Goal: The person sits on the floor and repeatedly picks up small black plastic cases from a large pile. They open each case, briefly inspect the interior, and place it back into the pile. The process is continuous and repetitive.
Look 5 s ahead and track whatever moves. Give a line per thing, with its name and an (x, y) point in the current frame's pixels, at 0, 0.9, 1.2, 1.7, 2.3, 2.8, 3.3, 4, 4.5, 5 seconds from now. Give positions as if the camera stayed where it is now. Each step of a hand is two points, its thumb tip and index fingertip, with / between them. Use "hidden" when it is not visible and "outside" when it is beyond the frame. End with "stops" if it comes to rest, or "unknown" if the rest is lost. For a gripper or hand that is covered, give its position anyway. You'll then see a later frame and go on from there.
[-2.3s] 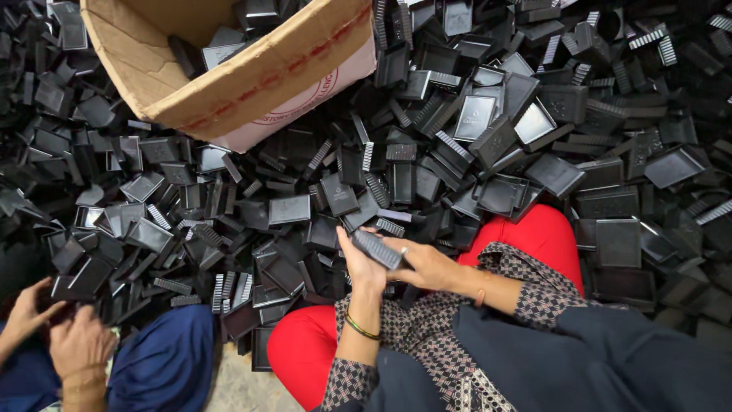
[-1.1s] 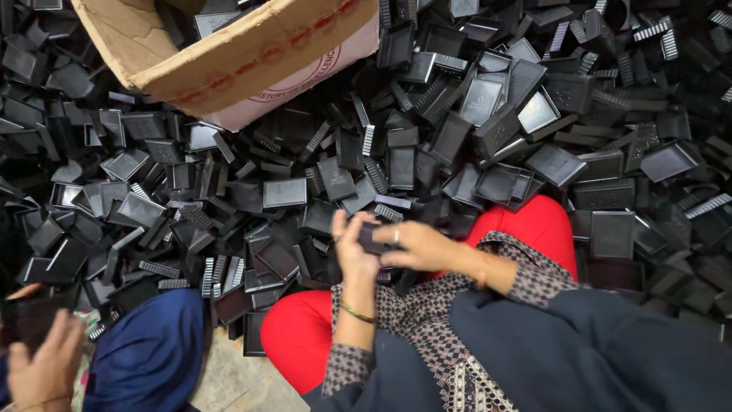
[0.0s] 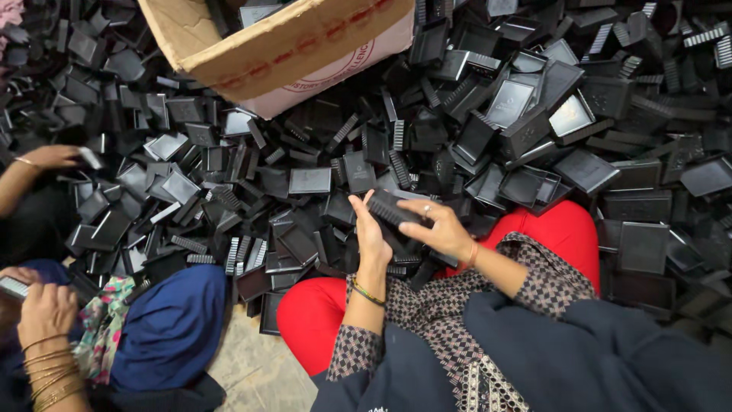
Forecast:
black plastic case half: hidden hidden (408, 137) (372, 236) (402, 229) (394, 223) (396, 222) (398, 218) (395, 231) hidden
black plastic case half: hidden hidden hidden (389, 110) (411, 209) (403, 215) (404, 215) (402, 215) (397, 228) hidden
left hand: (352, 200)/(378, 188) (327, 203)/(349, 190) (367, 215)/(387, 216) (354, 220)/(356, 207) (386, 208)/(400, 205) (353, 208)/(378, 190) (349, 211)/(375, 188) (393, 210)/(381, 190) (386, 218)/(371, 203) (358, 232)/(355, 227)
right hand: (404, 229)/(401, 203) (351, 13)/outside (397, 138)/(406, 119) (379, 118)/(391, 99) (410, 244)/(409, 215) (408, 244)/(409, 216) (414, 244)/(409, 216) (408, 241)/(408, 214) (408, 230)/(402, 216) (352, 100)/(357, 99)

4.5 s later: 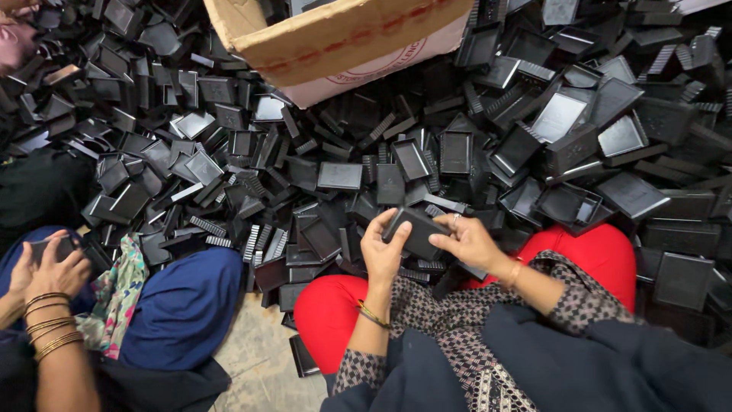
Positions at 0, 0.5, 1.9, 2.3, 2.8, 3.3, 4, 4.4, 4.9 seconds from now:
black plastic case half: hidden hidden (400, 260) (401, 272) (403, 259) (390, 278) (402, 223) (413, 244) hidden
black plastic case half: hidden hidden (402, 226) (417, 205) hidden hidden hidden hidden hidden
black ribbed plastic case half: hidden hidden hidden hidden hidden (371, 212) (413, 213) (417, 239) hidden
left hand: (408, 220)/(394, 203) (375, 230)/(371, 225) (384, 232)/(385, 234) (385, 243)/(386, 244) (384, 233)/(390, 232) (368, 241)/(377, 243) (366, 207)/(392, 191) (365, 214)/(395, 214) (310, 218)/(318, 211)
right hand: (429, 235)/(423, 220) (386, 97)/(391, 96) (410, 244)/(404, 217) (425, 197)/(430, 193) (483, 166)/(492, 157) (367, 219)/(374, 211) (422, 235)/(420, 208) (426, 275)/(421, 236) (443, 190)/(423, 149)

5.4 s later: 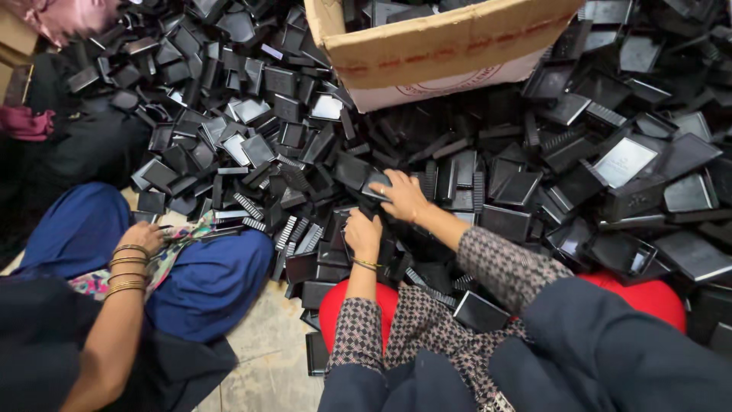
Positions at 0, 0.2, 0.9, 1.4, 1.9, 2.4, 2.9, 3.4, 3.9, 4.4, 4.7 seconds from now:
black plastic case half: (364, 214) (373, 214) (421, 218) (433, 227) hidden hidden hidden hidden hidden hidden hidden
black ribbed plastic case half: (376, 185) (419, 201) (452, 215) (444, 227) hidden hidden hidden hidden hidden hidden hidden
left hand: (377, 214)/(359, 214) (380, 208)/(371, 205) (390, 199)/(419, 188) (391, 198)/(418, 206) (367, 220)/(385, 214) (369, 267)/(369, 264) (345, 364)/(306, 342) (369, 226)/(339, 202) (502, 209)/(494, 157) (346, 317)/(359, 325) (354, 261)/(366, 264)
right hand: (381, 207)/(368, 184) (417, 214)/(413, 189) (441, 229)/(444, 201) (445, 258)/(450, 226) (452, 146)/(462, 145) (466, 234)/(472, 224) (326, 266)/(316, 257) (358, 212)/(344, 202) (494, 128)/(486, 121) (348, 283)/(331, 285) (385, 252)/(366, 239)

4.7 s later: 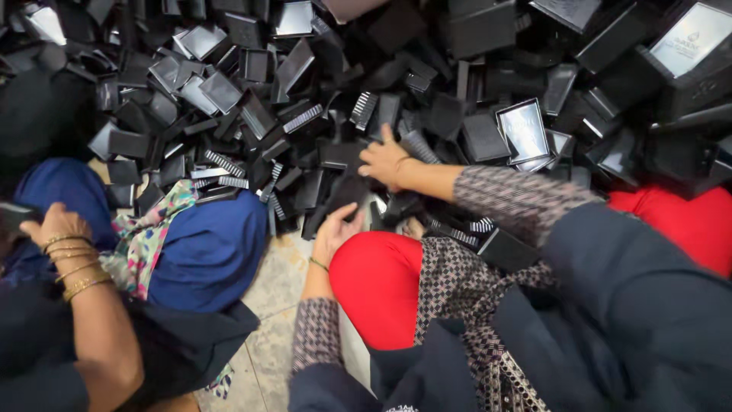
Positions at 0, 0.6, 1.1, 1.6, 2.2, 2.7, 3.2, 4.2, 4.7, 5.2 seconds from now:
black plastic case half: hidden hidden hidden (356, 153) (433, 155) (534, 159) (495, 188) (495, 208) (457, 179) hidden
black plastic case half: hidden hidden hidden hidden (395, 162) (503, 111) (470, 202) (484, 202) (439, 179) hidden
left hand: (358, 202)/(372, 202) (531, 167)/(512, 129) (374, 276)/(378, 283) (391, 219)/(392, 223) (389, 137)/(378, 142) (520, 116)/(486, 90) (445, 194)/(461, 156) (511, 210)/(481, 167) (441, 172)/(418, 150) (394, 189)/(389, 182)
right hand: (390, 187)/(368, 176) (538, 71)/(530, 61) (337, 196)/(310, 182) (369, 168)/(355, 141) (510, 113)/(505, 89) (517, 174)/(536, 122) (482, 227)/(481, 177) (517, 234)/(515, 196) (468, 197)/(467, 166) (464, 117)/(467, 83)

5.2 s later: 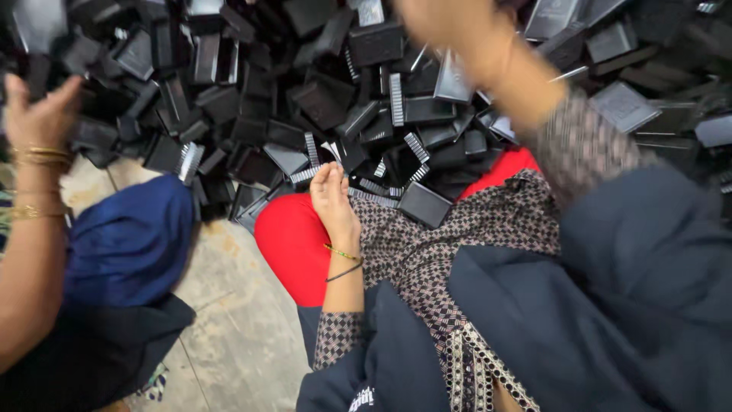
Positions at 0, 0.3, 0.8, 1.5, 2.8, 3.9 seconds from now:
black plastic case half: (424, 205) (428, 214) (313, 206) (408, 177) hidden hidden
black ribbed plastic case half: hidden hidden (330, 153) (416, 168) hidden hidden
left hand: (330, 172)/(325, 166) (342, 197)/(335, 191) (301, 211)/(287, 181) (389, 162)/(393, 145) (299, 149)/(298, 142) (340, 153)/(348, 135)
right hand: (381, 93)/(378, 59) (427, 226)/(421, 199) (324, 158)/(326, 143) (416, 207)/(418, 168) outside (395, 182)/(400, 149)

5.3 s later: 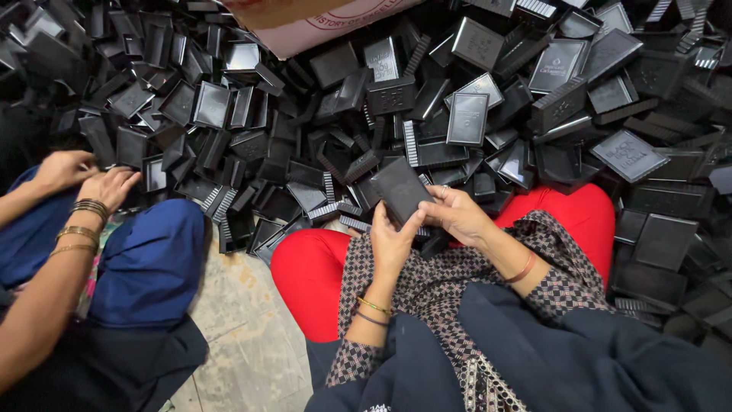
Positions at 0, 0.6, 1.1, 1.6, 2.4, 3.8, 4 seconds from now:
black plastic case half: (398, 195) (399, 191) (396, 222) hidden hidden hidden hidden
black embossed plastic case lid: (401, 190) (399, 186) (400, 216) hidden hidden hidden hidden
black plastic case half: hidden hidden hidden hidden (349, 195) (365, 227) (395, 240)
black plastic case half: hidden hidden hidden hidden hidden (384, 166) (389, 198)
left hand: (418, 210)/(396, 191) (401, 208)/(398, 202) (391, 193)/(384, 203) (103, 226)/(115, 207) outside/(32, 137) (344, 191)/(357, 196) (379, 202)/(387, 194)
right hand: (425, 205)/(415, 193) (426, 202)/(415, 198) (412, 231)/(410, 212) (372, 24)/outside (299, 112)/(292, 70) (394, 183)/(394, 170) (409, 206)/(418, 171)

